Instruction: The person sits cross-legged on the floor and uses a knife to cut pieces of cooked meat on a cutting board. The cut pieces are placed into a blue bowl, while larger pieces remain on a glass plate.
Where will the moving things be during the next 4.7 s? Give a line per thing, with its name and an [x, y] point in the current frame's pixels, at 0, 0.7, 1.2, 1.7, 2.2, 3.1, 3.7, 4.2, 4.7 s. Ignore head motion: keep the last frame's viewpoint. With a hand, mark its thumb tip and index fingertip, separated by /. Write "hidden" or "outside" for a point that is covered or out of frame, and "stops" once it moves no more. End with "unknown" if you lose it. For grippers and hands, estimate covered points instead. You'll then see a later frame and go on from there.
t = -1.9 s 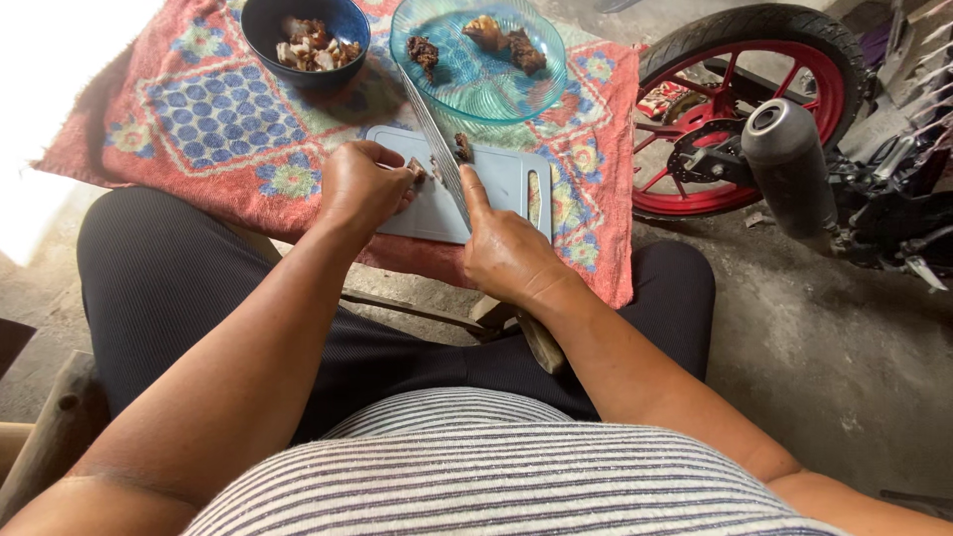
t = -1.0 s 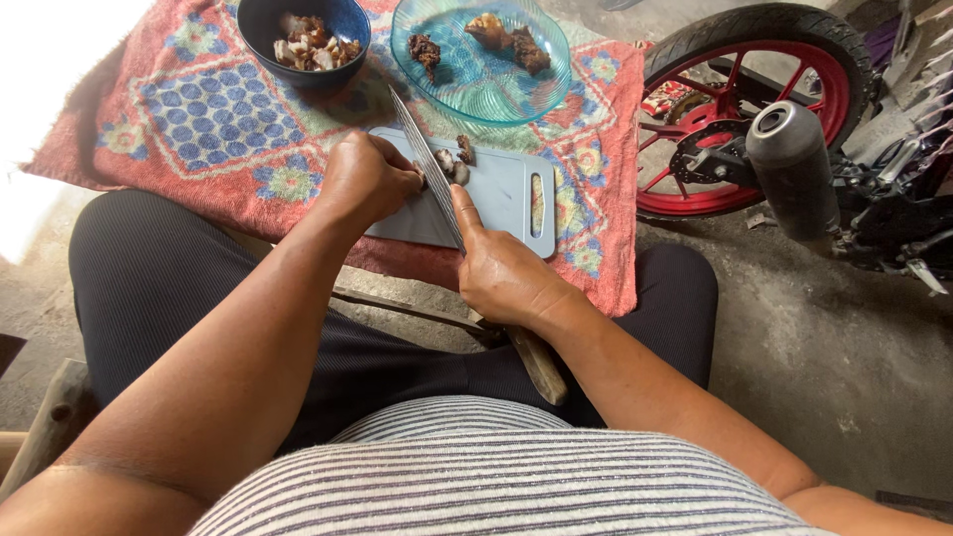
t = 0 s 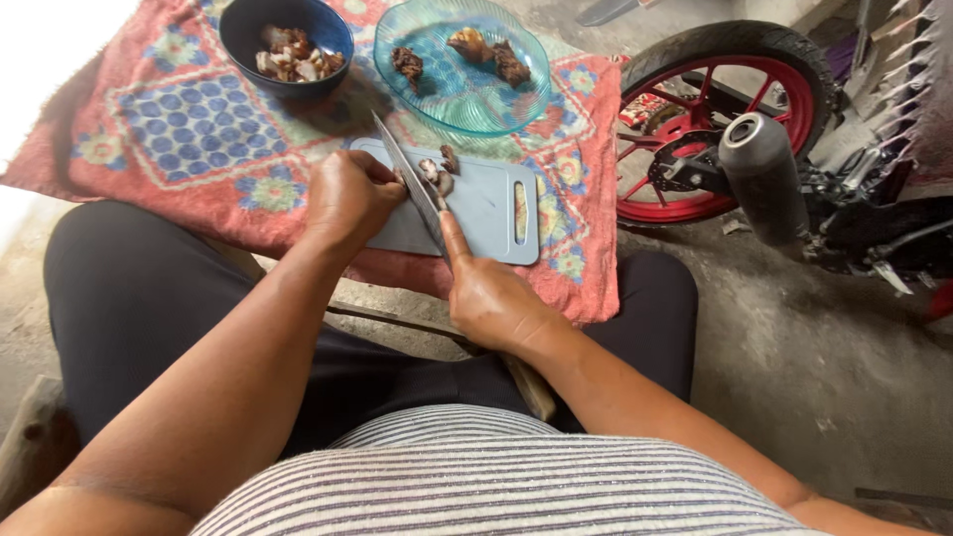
large kitchen knife with wooden handle: [450, 253] [447, 240] [449, 226] [449, 229] [446, 226] [449, 222] [448, 229] [447, 232] [436, 223]
left hand: [399, 183]/[389, 179] [406, 187]/[395, 187] [410, 190]/[396, 185] [412, 191]/[395, 188] [426, 197]/[399, 186] [396, 178]/[388, 164] stops
right hand: [463, 291]/[459, 211] [462, 268]/[457, 193] [456, 258]/[448, 174] [470, 261]/[452, 180] [463, 265]/[446, 178] [463, 251]/[454, 170] [460, 252]/[451, 172] [458, 256]/[460, 187] [452, 252]/[450, 175]

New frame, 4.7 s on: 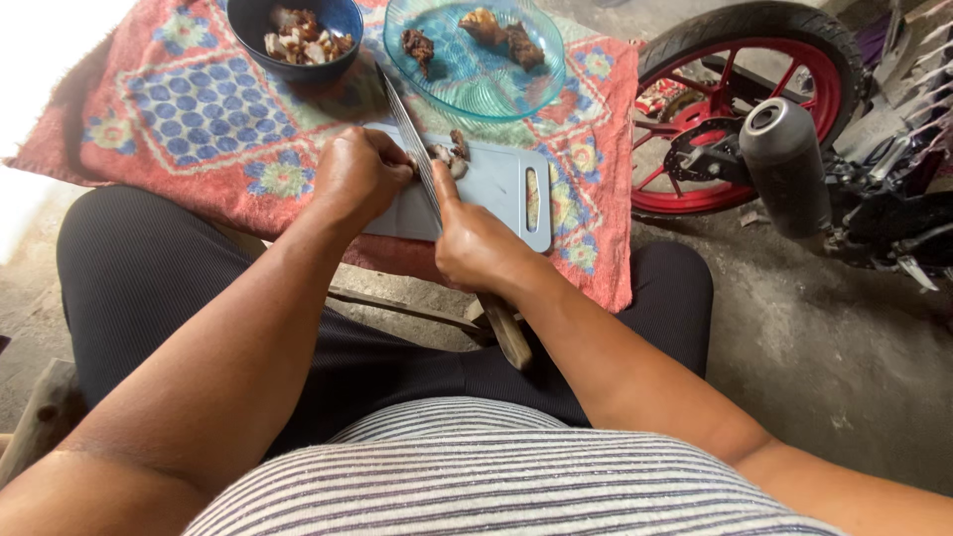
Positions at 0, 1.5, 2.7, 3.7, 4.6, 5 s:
large kitchen knife with wooden handle: [442, 214] [453, 221] [461, 225] [443, 213] [451, 217] [444, 206]
cooked meat with pale slices: [412, 162] [391, 165] [410, 159] stops
left hand: [405, 168]/[401, 163] [391, 175]/[381, 174] [404, 163]/[400, 152] [412, 176]/[411, 166] [398, 161]/[389, 159] [409, 165]/[396, 157]
right hand: [458, 243]/[457, 166] [462, 236]/[452, 163] [475, 247]/[458, 170] [462, 249]/[449, 164] [467, 247]/[460, 170] [456, 235]/[433, 158]

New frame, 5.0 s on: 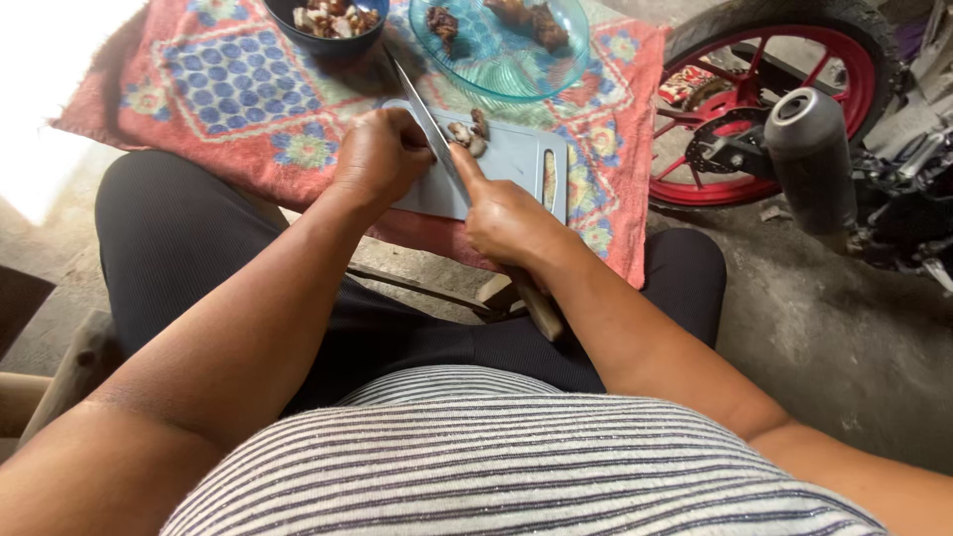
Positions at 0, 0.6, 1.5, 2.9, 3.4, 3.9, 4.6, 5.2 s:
large kitchen knife with wooden handle: [465, 191] [533, 177] [516, 178] [494, 166] [444, 118] [458, 127] [552, 171] [488, 190]
cooked meat with pale slices: [430, 149] [455, 148] [442, 147] [404, 106] outside [348, 6] [342, 20] [342, 20]
dark brown chunk of cooked meat: [442, 24] [442, 24] [442, 24] [442, 24] [442, 24] [442, 24] [506, 46] [436, 140]
left hand: [431, 150]/[418, 142] [415, 145]/[410, 128] [490, 172]/[456, 142] [420, 100]/[422, 86] outside outside [488, 53]/[479, 41] [436, 152]/[411, 131]
right hand: [476, 220]/[456, 143] [538, 207]/[539, 140] [525, 208]/[528, 143] [495, 188]/[501, 123] [442, 130]/[448, 60] [456, 140]/[470, 77] [546, 189]/[568, 128] [500, 217]/[497, 152]

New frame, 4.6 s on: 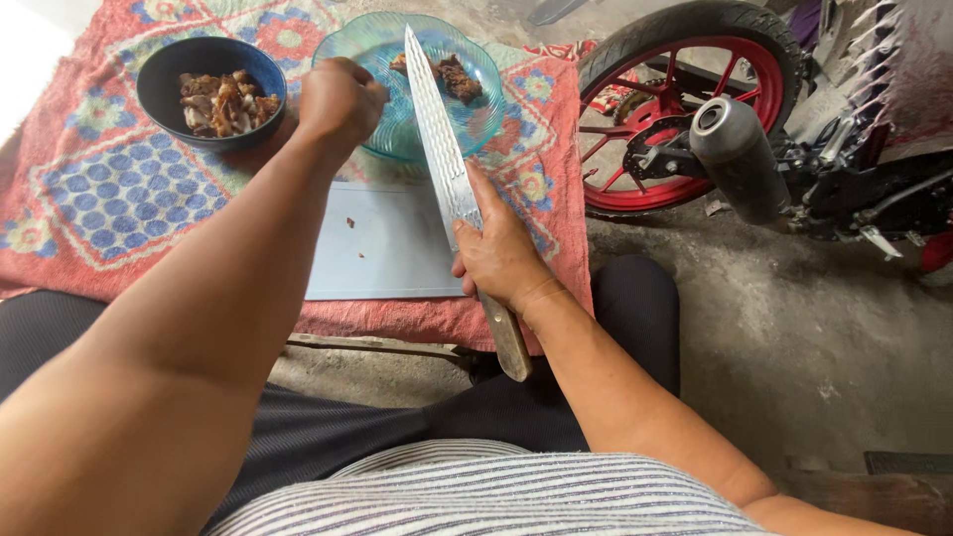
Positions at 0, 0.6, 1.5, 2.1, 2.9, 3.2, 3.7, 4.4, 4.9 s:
large kitchen knife with wooden handle: [460, 207] [396, 241] [384, 250] [408, 264] [408, 251] [402, 258] [408, 265] [395, 251] [395, 255]
dark brown chunk of cooked meat: [378, 95] [316, 213] [308, 214] [316, 214] [318, 212] [305, 211] [315, 221] [312, 222] [308, 216]
left hand: [379, 92]/[368, 82] [340, 208]/[312, 189] [340, 209]/[318, 196] [347, 211]/[330, 195] [348, 210]/[327, 182] [334, 205]/[312, 184] [337, 210]/[320, 193] [335, 213]/[325, 197] [339, 210]/[315, 184]
right hand: [456, 227]/[467, 160] [414, 267]/[398, 200] [418, 292]/[380, 202] [435, 300]/[398, 215] [422, 267]/[398, 200] [427, 285]/[395, 210] [434, 292]/[399, 214] [420, 272]/[391, 200] [415, 279]/[391, 205]

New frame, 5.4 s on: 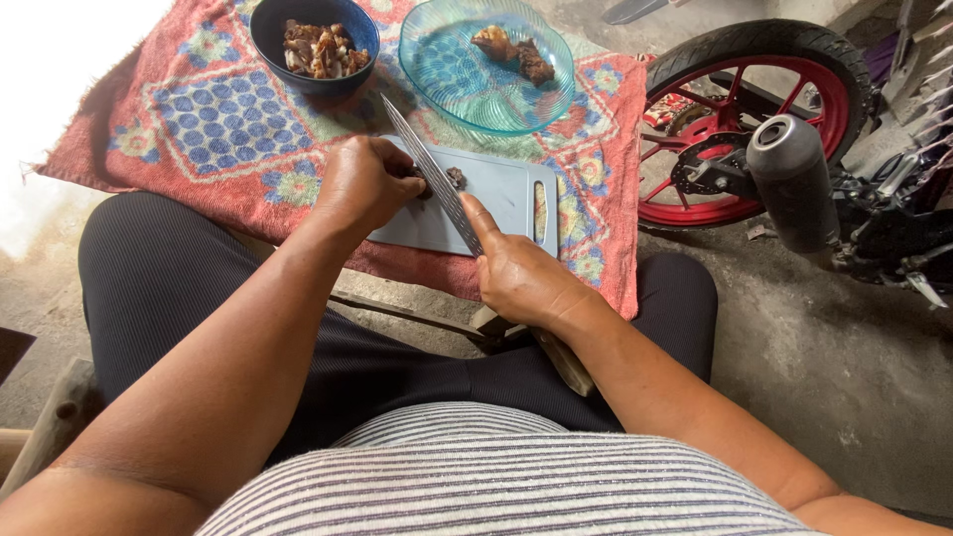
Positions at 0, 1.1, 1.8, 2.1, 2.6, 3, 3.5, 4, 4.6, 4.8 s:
large kitchen knife with wooden handle: [472, 241] [479, 264] [488, 253] [487, 243] [486, 241] [484, 250] [485, 253] [469, 244] [470, 260] [468, 240]
dark brown chunk of cooked meat: [417, 182] [418, 180] [381, 155] [414, 166] [422, 174] [415, 173] [417, 175] stops
left hand: [422, 184]/[409, 169] [420, 183]/[406, 167] [387, 157]/[371, 143] [414, 168]/[410, 140] [411, 166]/[414, 154] [417, 171]/[408, 162] [414, 171]/[409, 165] [414, 181]/[409, 170] [407, 175]/[403, 166] [419, 185]/[418, 176]
right hand: [487, 265]/[476, 190] [489, 299]/[484, 217] [497, 273]/[488, 204] [502, 264]/[491, 192] [498, 260]/[489, 188] [500, 277]/[489, 204] [498, 281]/[485, 198] [487, 261]/[466, 185] [488, 294]/[476, 214] [483, 266]/[466, 183]

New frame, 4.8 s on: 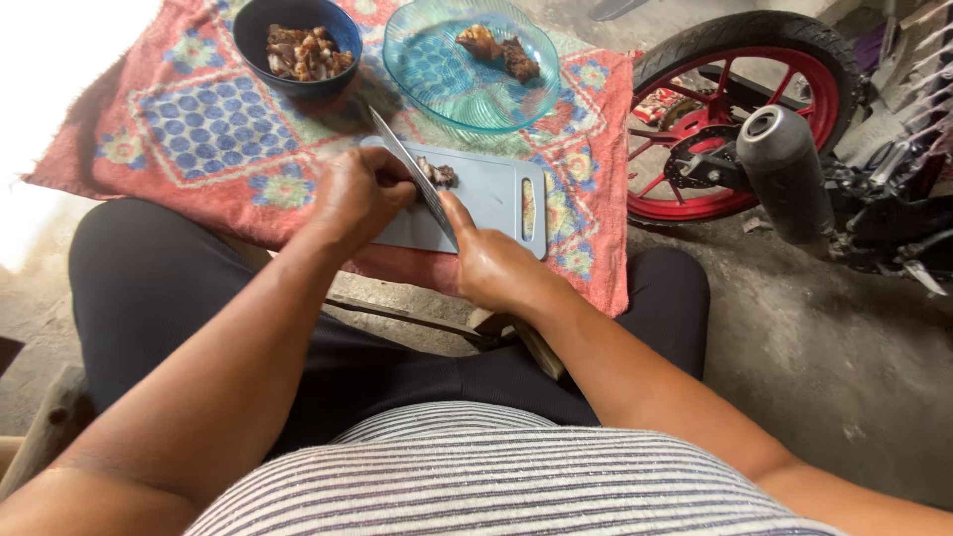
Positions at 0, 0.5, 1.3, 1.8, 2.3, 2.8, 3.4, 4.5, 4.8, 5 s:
large kitchen knife with wooden handle: [459, 241] [465, 247] [464, 246] [459, 252] [456, 254] [456, 267] [461, 247] [459, 252] [451, 242] [452, 245]
dark brown chunk of cooked meat: [408, 185] [386, 169] [408, 173] [411, 180] [416, 184] [377, 172] [405, 183] [412, 184] stops
left hand: [409, 189]/[408, 180] [369, 168]/[372, 154] [407, 162]/[394, 159] [409, 167]/[397, 169] [411, 169]/[405, 172] [377, 156]/[372, 158] [409, 162]/[398, 171] [410, 173]/[401, 176] [409, 173]/[399, 175] [412, 178]/[405, 182]
right hand: [474, 266]/[455, 185] [479, 269]/[468, 204] [472, 265]/[466, 192] [468, 274]/[465, 195] [457, 269]/[464, 195] [466, 293]/[465, 217] [473, 267]/[464, 190] [478, 282]/[464, 200] [463, 269]/[458, 192] [462, 273]/[459, 194]

